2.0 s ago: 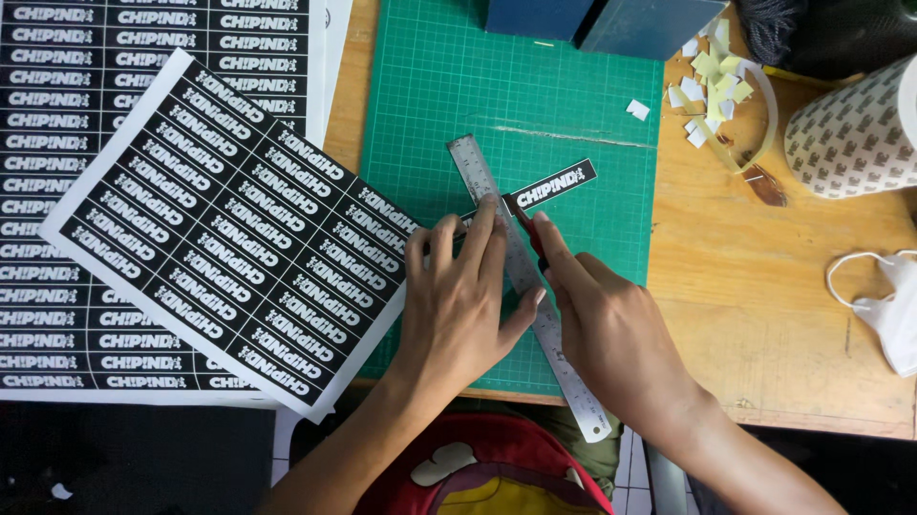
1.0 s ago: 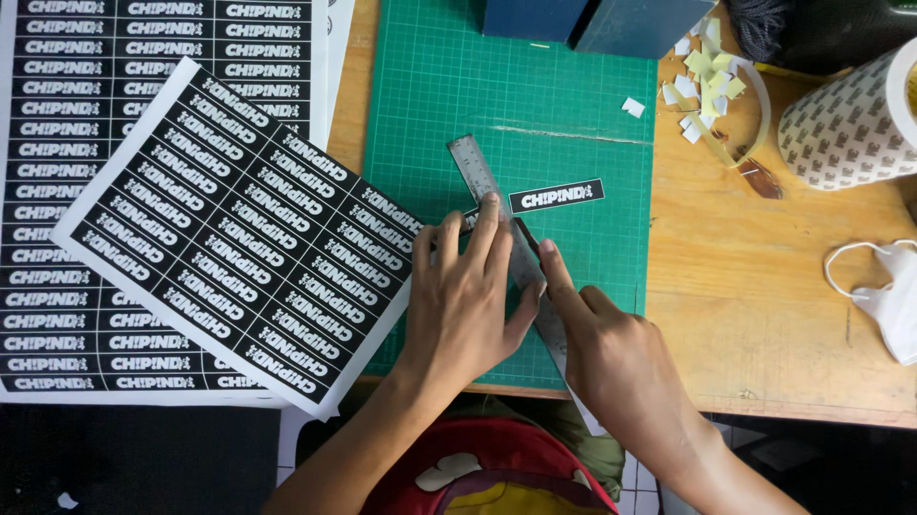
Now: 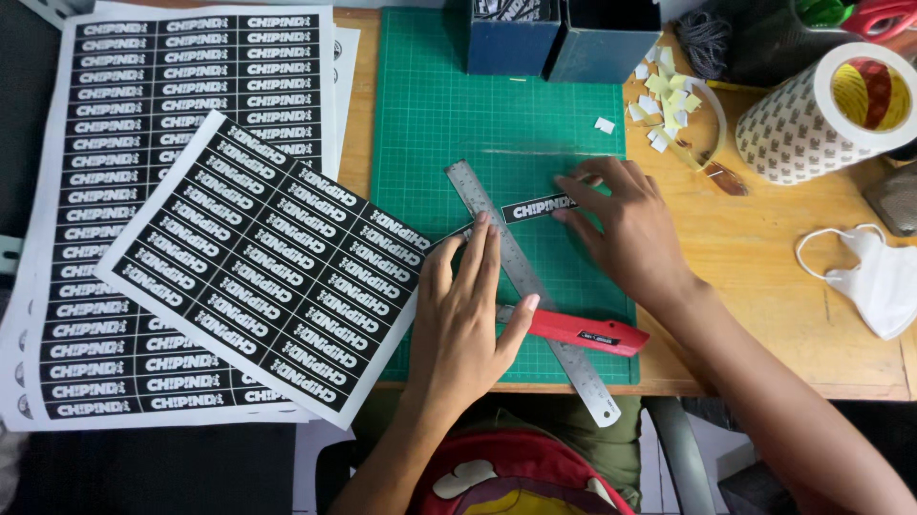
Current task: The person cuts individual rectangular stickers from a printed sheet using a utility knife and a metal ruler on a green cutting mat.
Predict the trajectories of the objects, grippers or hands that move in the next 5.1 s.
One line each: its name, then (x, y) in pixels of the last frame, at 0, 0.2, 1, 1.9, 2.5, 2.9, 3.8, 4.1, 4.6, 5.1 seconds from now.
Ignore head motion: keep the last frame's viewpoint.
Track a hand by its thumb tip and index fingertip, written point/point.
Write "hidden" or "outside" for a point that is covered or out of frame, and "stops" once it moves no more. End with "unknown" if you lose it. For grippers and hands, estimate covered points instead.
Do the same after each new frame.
metal ruler: (533, 292) (533, 292) (536, 292) (537, 294) (535, 293) (538, 291) (552, 272) (577, 231) (588, 242) (571, 236)
red utility knife: (576, 330) (576, 330) (576, 330) (576, 330) (576, 330) (585, 300) (578, 294) (632, 263) (630, 280) (608, 259)
black CHIPIND sticker: (545, 206) (547, 202) (556, 196) (688, 42) hidden hidden hidden hidden hidden hidden
black CHIPIND sticker: (458, 235) (458, 235) (460, 233) (461, 233) (458, 233) (465, 233) (479, 232) (480, 228) (477, 223) (484, 213)
left hand: (533, 295)/(498, 232) (535, 296)/(497, 232) (536, 297)/(498, 228) (537, 297)/(498, 227) (537, 295)/(496, 228) (508, 280)/(476, 213) (466, 305)/(460, 258) (454, 302)/(449, 263) (455, 293)/(449, 253) (465, 238)/(452, 229)
right hand: (555, 213)/(556, 183) (564, 209)/(570, 195) (584, 209)/(586, 187) (713, 44)/(706, 42) (578, 95)/(585, 98) (589, 326)/(601, 304) (561, 310)/(584, 281) (614, 276)/(638, 253) (616, 292)/(625, 299) (613, 286)/(612, 248)

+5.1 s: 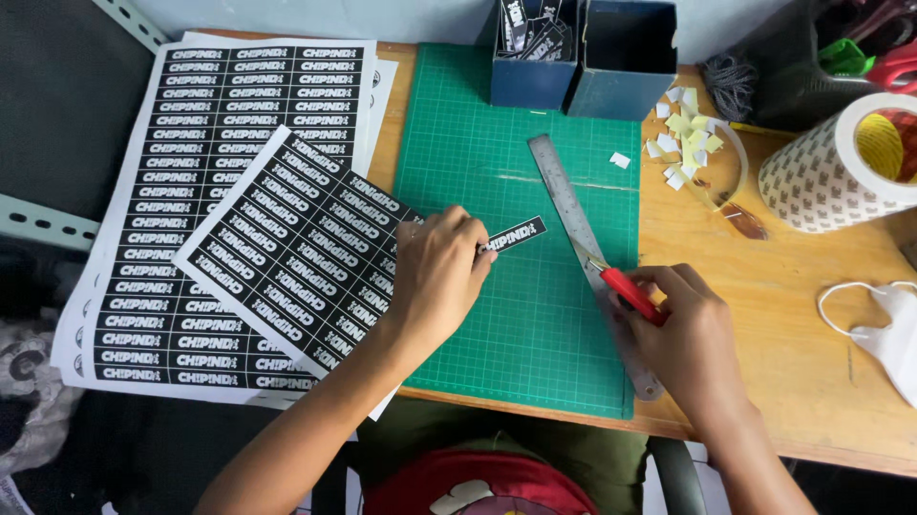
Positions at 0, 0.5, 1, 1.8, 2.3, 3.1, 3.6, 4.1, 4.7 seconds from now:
metal ruler: (592, 265) (599, 268) (599, 268) (591, 264) (607, 264) (492, 251) (496, 247) (499, 239) (500, 239)
red utility knife: (626, 290) (637, 177) (631, 14) (628, 309) (659, 326) (549, 291) (537, 291) (539, 306) (540, 305)
partly cut sticker sheet: (322, 263) (322, 263) (340, 272) (396, 276) (423, 277) (446, 282) stops
black CHIPIND sticker: (512, 236) (561, 226) (567, 42) hidden hidden hidden hidden hidden hidden
left hand: (492, 258)/(481, 248) (537, 232)/(534, 249) (445, 234)/(441, 196) (491, 306)/(462, 230) (509, 303)/(483, 234) (482, 244)/(463, 188) (493, 241)/(464, 175) stops
right hand: (630, 317)/(631, 281) (578, 196)/(583, 208) (598, 13)/(634, 40) (599, 326)/(642, 315) (643, 342)/(657, 324) (565, 310)/(542, 285) (541, 290)/(513, 259) (533, 319)/(514, 275) (534, 315)/(516, 273)

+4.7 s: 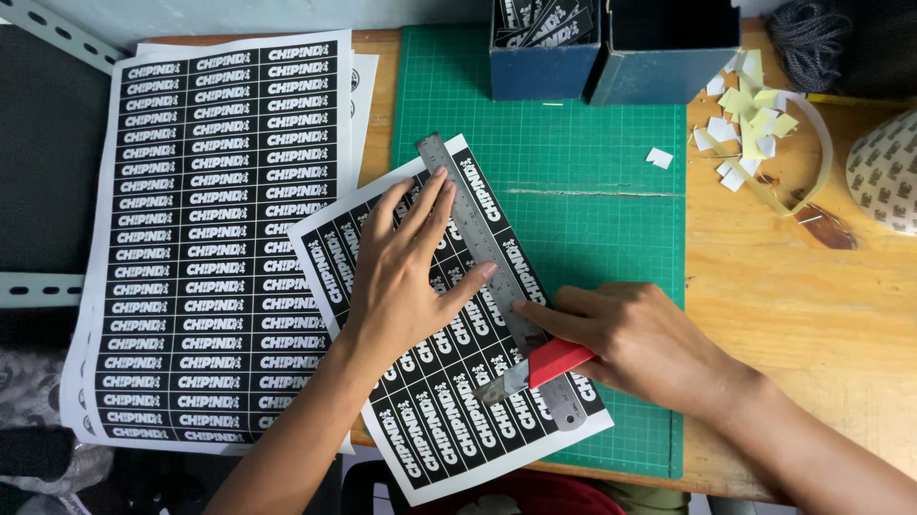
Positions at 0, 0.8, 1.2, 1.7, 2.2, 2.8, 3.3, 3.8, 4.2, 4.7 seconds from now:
red utility knife: (553, 359) (595, 274) (575, 293) (574, 293) (570, 293) (551, 356) (566, 311) (554, 322) (553, 329) (554, 332)
left hand: (495, 270)/(453, 193) (520, 315)/(456, 188) (521, 315)/(457, 187) (519, 316)/(455, 188) (519, 322)/(469, 208) (527, 327)/(470, 216) (522, 334)/(471, 221) (512, 330)/(476, 225) (528, 333)/(474, 218) (528, 331)/(474, 208)
right hand: (548, 360)/(523, 312) (571, 323)/(612, 281) (546, 349)/(601, 296) (546, 351)/(600, 294) (549, 347)/(594, 302) (548, 363)/(532, 336) (565, 338)/(556, 310) (541, 375)/(551, 311) stops

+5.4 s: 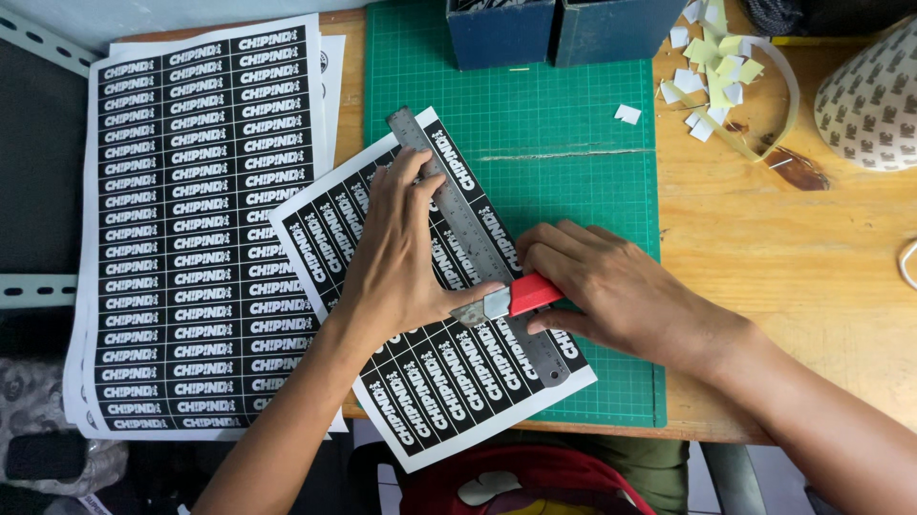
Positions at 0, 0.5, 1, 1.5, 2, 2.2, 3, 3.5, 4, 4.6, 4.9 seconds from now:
right hand: (518, 327)/(530, 277) (521, 331)/(529, 278) (521, 331)/(529, 278) (521, 331)/(530, 280) (520, 332)/(528, 278) (521, 332)/(529, 278) (540, 304)/(534, 277) (542, 305)/(535, 276) (535, 302)/(532, 276) stops

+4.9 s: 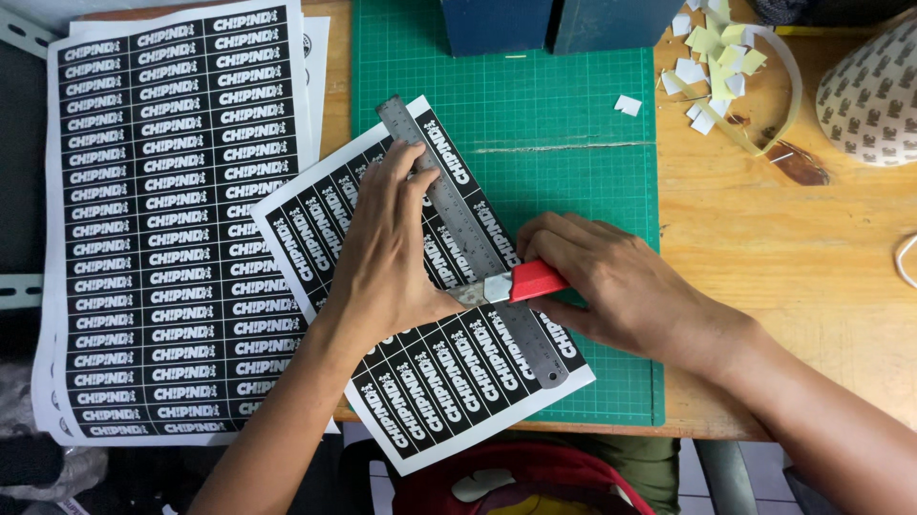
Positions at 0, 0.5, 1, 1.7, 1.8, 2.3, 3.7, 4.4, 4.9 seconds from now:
red utility knife: (533, 280) (531, 281) (530, 278) (528, 278) (528, 277) (529, 276) (530, 280) (398, 77) (396, 83)
right hand: (529, 298)/(530, 273) (537, 305)/(531, 273) (535, 302)/(528, 273) (534, 301)/(528, 271) (540, 293)/(531, 274) (528, 305)/(531, 273) (523, 302)/(529, 274) (423, 101)/(420, 91) (408, 105)/(399, 97)

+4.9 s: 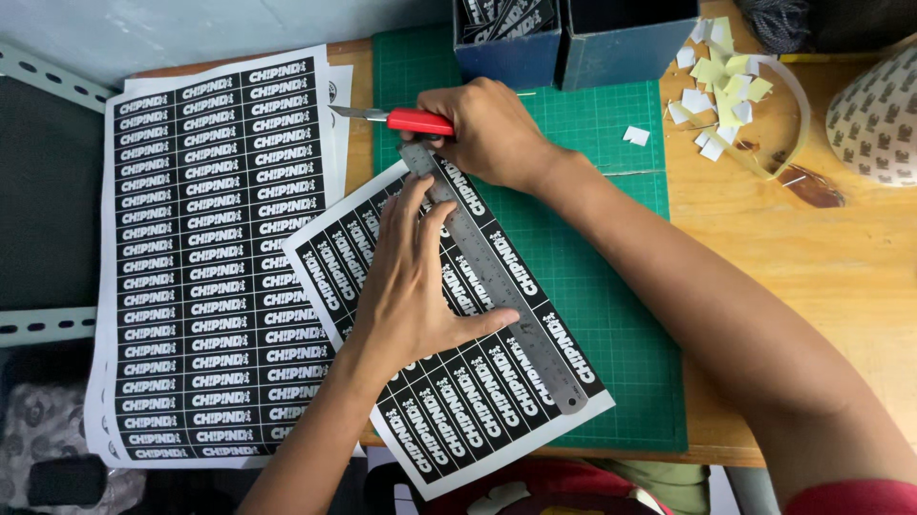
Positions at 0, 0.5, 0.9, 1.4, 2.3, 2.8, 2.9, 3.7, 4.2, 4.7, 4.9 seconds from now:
red utility knife: (415, 122) (414, 120) (413, 119) (411, 119) (486, 186) (618, 469) (618, 472) (613, 477) (597, 487) (607, 486) (608, 481)
left hand: (519, 313)/(451, 203) (521, 312)/(454, 203) (521, 312)/(455, 203) (521, 311)/(454, 204) (520, 314)/(456, 204) (518, 317)/(451, 203) (517, 316)/(450, 202) (523, 316)/(453, 204) (522, 323)/(464, 217) (522, 319)/(452, 198) (523, 313)/(453, 206)
right hand: (427, 141)/(418, 135) (437, 137)/(418, 135) (437, 135)/(423, 135) (436, 134)/(422, 136) (501, 228)/(516, 205) (598, 430)/(580, 412) (598, 434)/(579, 414) (593, 428)/(608, 434) (592, 450)/(580, 433) (592, 455)/(587, 436) (596, 449)/(585, 435)

